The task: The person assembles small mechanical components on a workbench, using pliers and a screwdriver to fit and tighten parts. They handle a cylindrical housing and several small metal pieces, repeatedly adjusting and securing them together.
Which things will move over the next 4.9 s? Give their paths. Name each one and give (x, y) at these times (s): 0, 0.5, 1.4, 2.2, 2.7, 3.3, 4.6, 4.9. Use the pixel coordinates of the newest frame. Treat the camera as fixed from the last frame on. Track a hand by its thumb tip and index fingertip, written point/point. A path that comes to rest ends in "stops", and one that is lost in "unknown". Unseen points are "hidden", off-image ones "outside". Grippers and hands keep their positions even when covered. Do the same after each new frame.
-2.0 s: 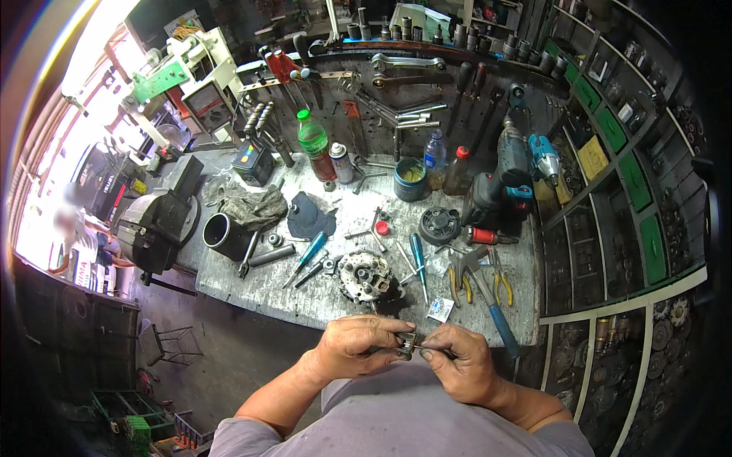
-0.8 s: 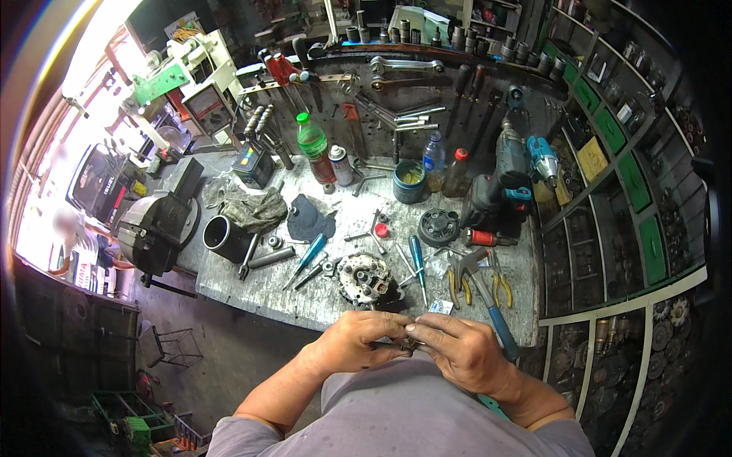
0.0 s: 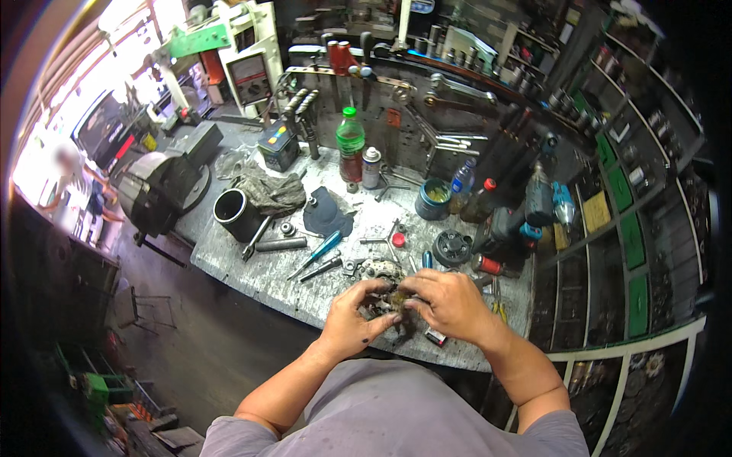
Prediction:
small brush holder: (396, 300) (389, 279) (388, 282) (390, 283) (397, 290) (397, 293) hidden hidden
left hand: (396, 319)/(385, 286) (395, 296)/(381, 279) (400, 295)/(375, 273) (406, 302)/(349, 264) (410, 320)/(355, 264) (406, 336)/(358, 268) (379, 297)/(376, 272) (375, 294)/(373, 272)
right hand: (408, 304)/(404, 286) (404, 280)/(393, 268) (402, 281)/(387, 271) (408, 287)/(393, 278) (416, 293)/(398, 284) (412, 297)/(398, 288) (386, 284)/(388, 275) (383, 281)/(383, 272)

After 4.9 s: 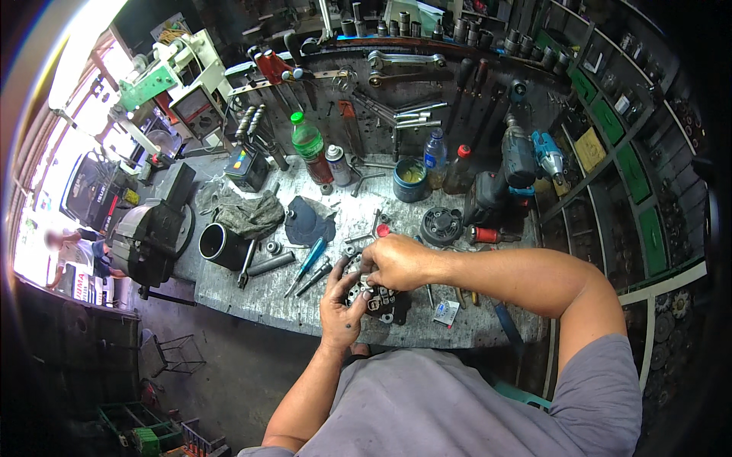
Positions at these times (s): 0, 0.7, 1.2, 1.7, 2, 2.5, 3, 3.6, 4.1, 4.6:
round alternator housing: (369, 296) (367, 290) (366, 291) (364, 288) (362, 285) (363, 284) (368, 283) stops
thin metal rod: hidden hidden hidden hidden hidden hidden hidden (414, 281) (436, 254) (436, 254)
left hand: (368, 295)/(361, 273) (375, 297)/(367, 276) (376, 296)/(369, 274) (376, 295)/(362, 270) (374, 289)/(351, 265) (370, 287)/(350, 264) (366, 288)/(347, 260) (368, 294)/(351, 268) (370, 300)/(344, 275) (370, 313)/(346, 286)
right hand: (371, 281)/(370, 271) (378, 283)/(375, 270) (381, 283)/(380, 271) (383, 283)/(383, 275) (380, 281)/(379, 272) (384, 281)/(382, 275) (399, 295)/(372, 273) (410, 283)/(407, 245) (377, 296)/(390, 249) (376, 311)/(387, 260)

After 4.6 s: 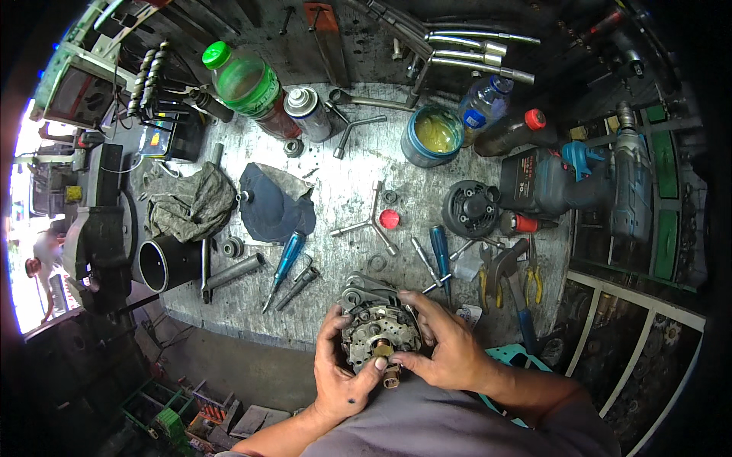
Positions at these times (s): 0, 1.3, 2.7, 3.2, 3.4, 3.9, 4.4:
blue-handled screwdriver: (441, 258) (432, 234) (543, 328) (546, 320) (538, 344) (476, 385) (465, 375)
small screw: hidden hidden hidden hidden (382, 331) (368, 396) (373, 379)
left hand: (382, 359)/(344, 315) (374, 333)/(333, 279) (397, 196)/(391, 185) (390, 169)/(384, 155) (380, 330)/(371, 310) (367, 405)/(365, 390) (369, 387)/(369, 371)
right hand: (391, 361)/(403, 290) (421, 274)/(416, 250) (558, 353)/(575, 337) (563, 345)/(591, 326) (571, 369)/(599, 337) (504, 402)/(545, 383) (486, 393)/(513, 372)

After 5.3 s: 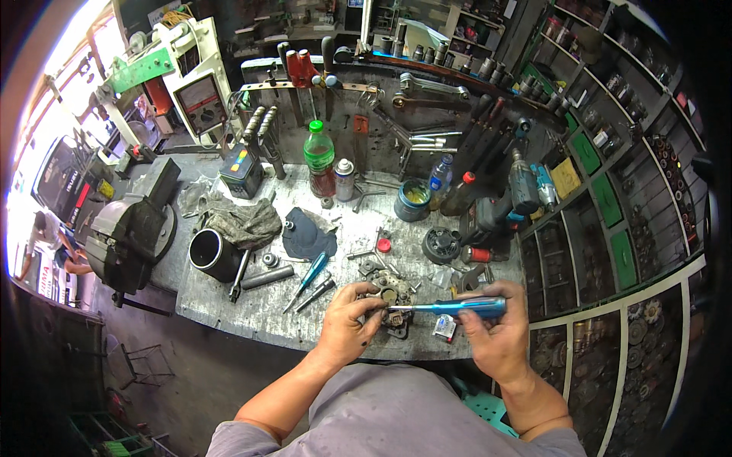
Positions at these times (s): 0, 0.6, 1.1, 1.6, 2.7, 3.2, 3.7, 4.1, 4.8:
blue-handled screwdriver: (452, 306) (413, 301) (396, 301) (397, 298) (393, 297) (391, 290) (395, 293) (398, 296) (402, 296)
left hand: (380, 313)/(382, 302) (384, 321)/(382, 303) (391, 294)/(393, 264) (391, 295)/(394, 271) (389, 312)/(384, 277) (388, 311)/(382, 281) (390, 315)/(378, 287) (391, 310)/(382, 276) (395, 310)/(378, 270)
right hand: (459, 312)/(481, 290) (413, 310)/(416, 280) (396, 313)/(405, 287) (406, 313)/(412, 284) (395, 310)/(398, 285) (409, 299)/(402, 277) (407, 309)/(401, 287) (406, 305)/(410, 288) (420, 311)/(425, 288)

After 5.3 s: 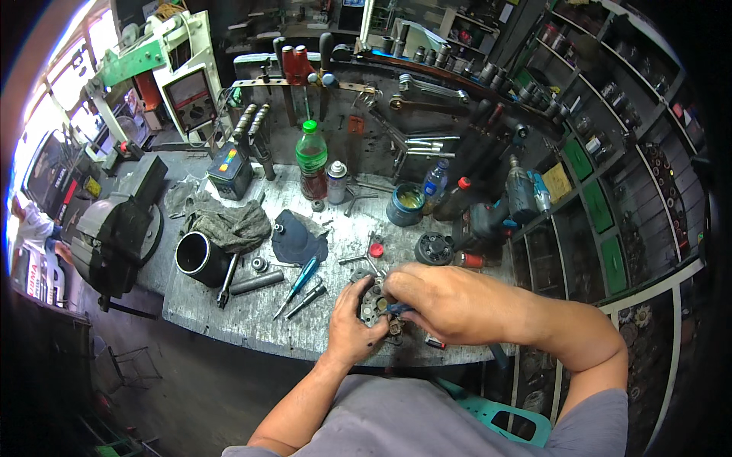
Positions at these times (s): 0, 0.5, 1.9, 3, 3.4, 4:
blue-handled screwdriver: (398, 308) (405, 310) hidden (487, 328) (463, 333) (464, 322)
small screw: hidden hidden hidden (388, 345) (373, 347) (377, 331)
left hand: (384, 316)/(369, 279) (375, 325)/(360, 291) (312, 356)/(292, 341) (377, 346)/(375, 337) (368, 353)/(367, 345) (376, 336)/(376, 326)
right hand: (399, 323)/(398, 300) (384, 321)/(378, 318) (390, 258)/(389, 255) (519, 312)/(519, 292) (492, 328)/(491, 311) (478, 321)/(492, 299)

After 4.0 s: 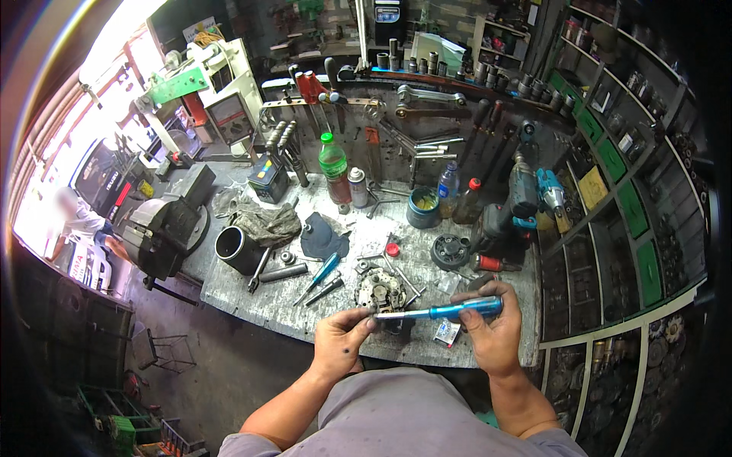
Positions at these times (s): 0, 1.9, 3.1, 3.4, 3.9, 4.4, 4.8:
blue-handled screwdriver: (446, 311) (394, 266) (371, 281) (382, 280) (377, 280) (386, 280) (393, 280)
left hand: (371, 320)/(373, 312) (393, 288)/(390, 260) (383, 298)/(383, 283) (388, 294)/(388, 286) (391, 291)/(387, 284) (380, 308)/(381, 279) (382, 310)/(390, 293)
right hand: (460, 311)/(477, 290) (390, 272)/(402, 256) (366, 297)/(379, 268) (387, 283)/(379, 267) (382, 284)/(374, 268) (400, 291)/(392, 277) (395, 271)/(406, 257)

